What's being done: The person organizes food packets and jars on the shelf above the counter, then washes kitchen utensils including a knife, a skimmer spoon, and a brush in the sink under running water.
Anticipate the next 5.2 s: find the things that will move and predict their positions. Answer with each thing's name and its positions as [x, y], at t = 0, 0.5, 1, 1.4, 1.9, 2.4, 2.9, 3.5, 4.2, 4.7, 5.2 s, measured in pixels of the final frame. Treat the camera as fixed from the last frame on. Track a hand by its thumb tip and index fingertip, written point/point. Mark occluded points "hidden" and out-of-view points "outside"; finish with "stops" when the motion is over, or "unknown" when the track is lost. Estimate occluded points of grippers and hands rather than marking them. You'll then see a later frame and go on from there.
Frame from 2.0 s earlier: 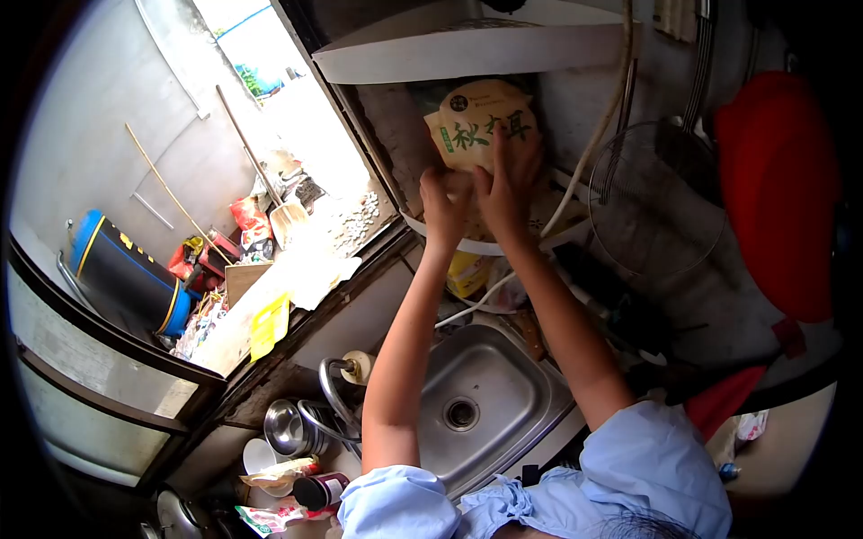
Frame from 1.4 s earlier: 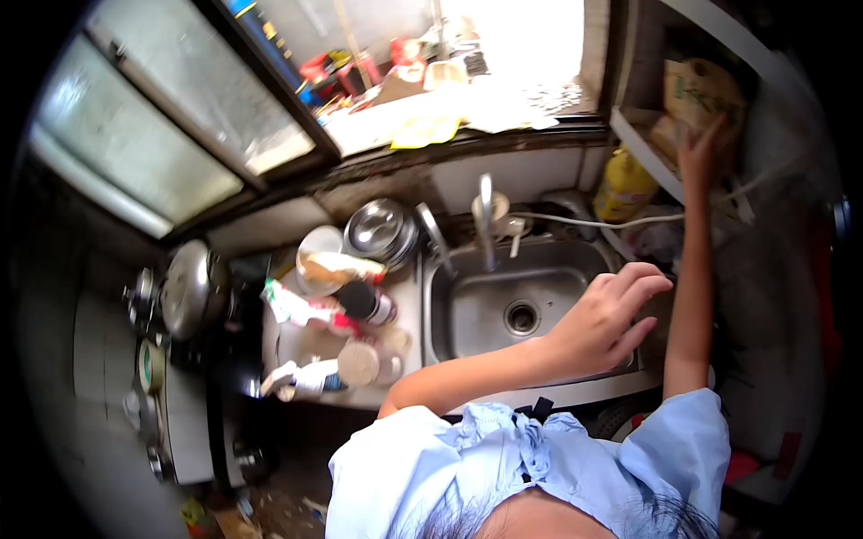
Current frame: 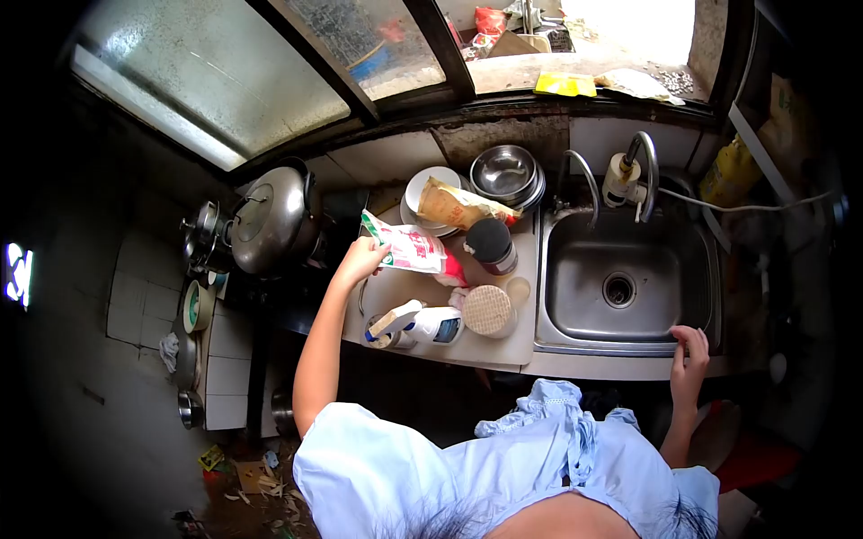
white and pink MSG bag with green top: [413, 249] [341, 231] [651, 272] [673, 242] [728, 261] [762, 272] [752, 258] [788, 272] [795, 99] [810, 124] [809, 126]
left hand: [387, 240]/[379, 255] [283, 203]/[267, 210] [394, 130]/[382, 125] [496, 141]/[481, 133] [701, 203]/[708, 164] [772, 215]/[766, 215] [778, 199]/[772, 190] [799, 211]/[796, 207] [782, 139]/[770, 112] [794, 155]/[782, 118] [790, 178]/[787, 140]
right hand: [682, 333]/[676, 326] [652, 313]/[642, 308] [626, 225]/[607, 165] [700, 205]/[697, 219] [733, 223]/[724, 230] [764, 281]/[759, 261] [742, 306]/[736, 295] [759, 311]/[769, 255] unknown

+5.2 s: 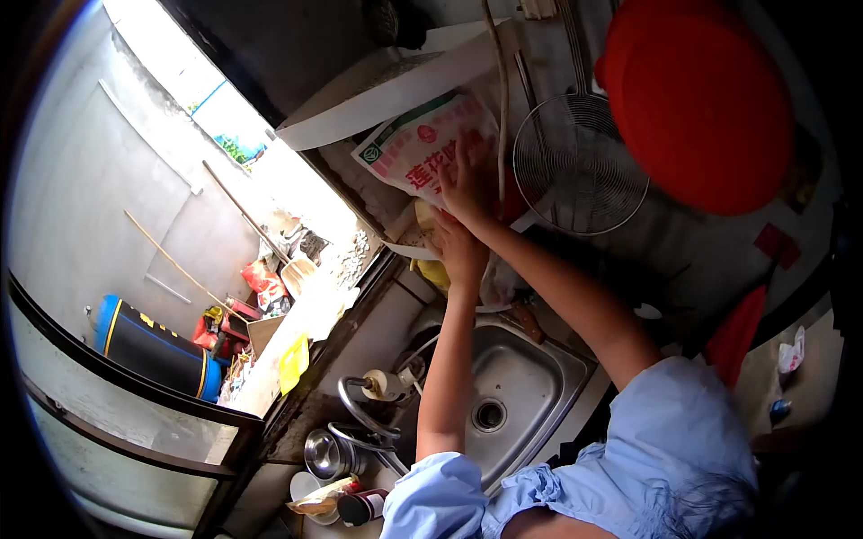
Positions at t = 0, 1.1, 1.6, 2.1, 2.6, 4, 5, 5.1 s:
plastic jar with white and orange label: outside outside outside outside outside outside [434, 521] [435, 514]
small glass spice bottle: hidden hidden hidden hidden hidden outside [388, 225] [386, 227]
left hand: [477, 219]/[437, 205] [473, 422]/[459, 403] [443, 525]/[428, 517] outside outside outside [464, 528]/[407, 508] [461, 522]/[410, 503]
right hand: [437, 164]/[462, 126] [435, 265]/[410, 246] [479, 443]/[462, 439] [448, 502]/[433, 506] [470, 496]/[462, 499] outside [384, 222]/[377, 191] [385, 225]/[375, 193]

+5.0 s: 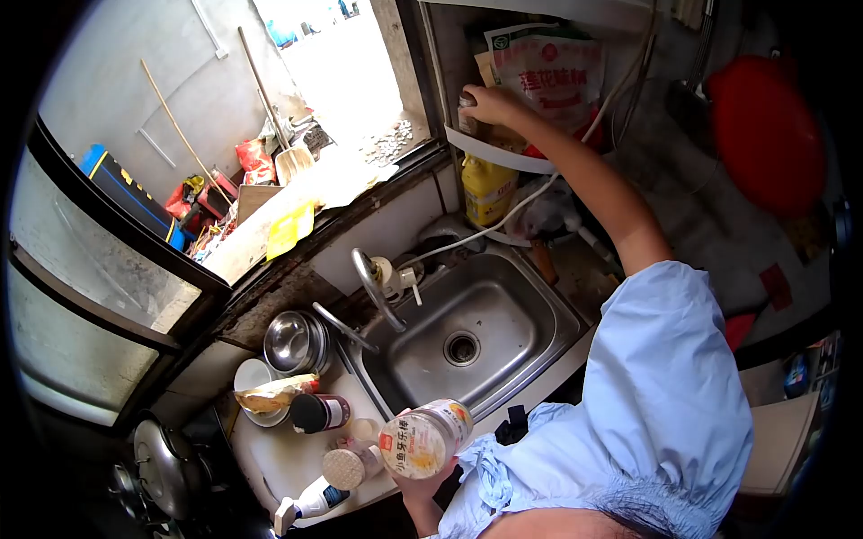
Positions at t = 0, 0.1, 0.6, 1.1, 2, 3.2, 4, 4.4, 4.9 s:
plastic jar with white and orange label: [426, 438] [427, 429] [469, 255] [505, 107] [496, 103] [500, 108] [503, 117] [509, 125] [509, 125]
left hand: [459, 451]/[398, 417] [457, 443]/[399, 412] [501, 276]/[441, 238] [501, 292]/[481, 268] [516, 108]/[486, 85] [518, 121]/[483, 93] [499, 146]/[501, 96] [526, 212]/[509, 169] [349, 484]/[372, 434]
right hand: [462, 111]/[463, 83] [462, 113]/[461, 83] [487, 278]/[452, 220] [494, 90]/[498, 61] [539, 100]/[572, 69] [551, 111]/[563, 75] [537, 122]/[546, 86] [527, 200]/[523, 173] [447, 360]/[400, 391]

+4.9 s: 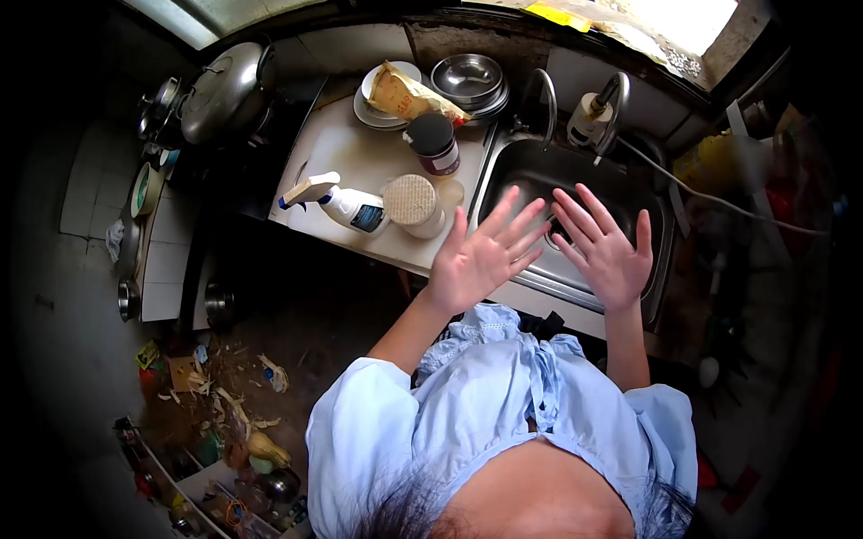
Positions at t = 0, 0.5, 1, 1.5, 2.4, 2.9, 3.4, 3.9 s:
purple canister with black lid: [433, 143] [433, 143] [433, 143] [435, 143] [583, 81] [804, 194] [787, 202] hidden
tall clear jar with beige patterned lid: [414, 206] [414, 206] [413, 208] [406, 222] [437, 234] [446, 202] [323, 214] [518, 183]
left hand: [458, 201]/[520, 187] [357, 244]/[402, 229] [432, 240]/[374, 205] [422, 241]/[379, 209] [452, 268]/[422, 206] [454, 228]/[411, 185] [335, 234]/[295, 199] [531, 218]/[492, 148]
right hand: [645, 205]/[579, 184] [539, 191]/[495, 191] [404, 234]/[419, 169] [426, 158]/[465, 125] [569, 72]/[628, 28] unknown

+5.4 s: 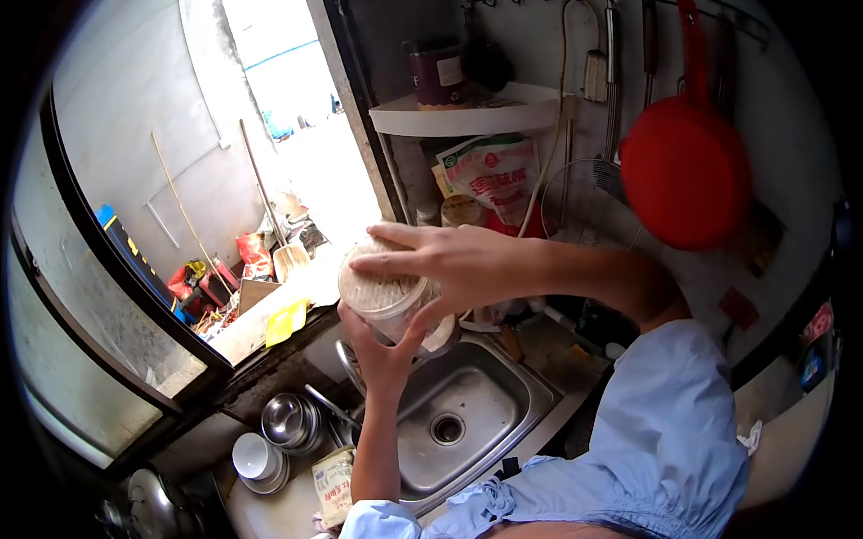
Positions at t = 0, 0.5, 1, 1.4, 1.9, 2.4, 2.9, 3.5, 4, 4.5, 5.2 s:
tall clear jar with beige patterned lid: [395, 294] [470, 55] [482, 65] hidden hidden hidden hidden hidden [480, 86] [480, 86] hidden
yellow pepper powder pouch: [336, 485] [336, 485] [336, 485] [336, 485] [336, 485] [334, 491] [325, 485] [326, 465] [333, 473] [338, 476] [330, 472]
left hand: [428, 307]/[360, 270] [368, 336]/[327, 305] [368, 365]/[346, 341] [404, 420]/[390, 400] [374, 505]/[372, 501] [377, 537]/[376, 534] [323, 501]/[316, 488] [319, 498]/[318, 489] stops
right hand: [418, 327]/[356, 261] [448, 25]/outside [456, 52]/[479, 13] [405, 101]/[402, 49] [361, 470]/[345, 458] [343, 483]/[350, 489] [330, 463]/[337, 472] [546, 160]/[530, 129] [597, 110]/[589, 92] [618, 92]/[609, 71] unknown

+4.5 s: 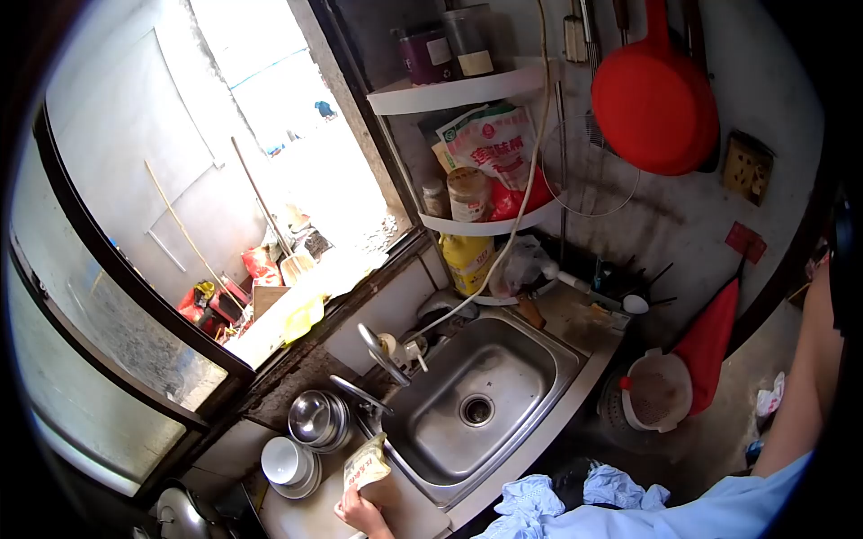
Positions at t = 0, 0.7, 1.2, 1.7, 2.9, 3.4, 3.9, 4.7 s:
yellow pepper powder pouch: [365, 464] [357, 461] [379, 478] [482, 445] [493, 443] [490, 437] [507, 438] [506, 446]
left hand: [349, 488]/[348, 480] [348, 485]/[346, 476] [346, 484]/[346, 478] [448, 457]/[454, 452] [462, 450]/[465, 445] [453, 452]/[458, 444] [469, 452]/[475, 449] [475, 456]/[480, 453]

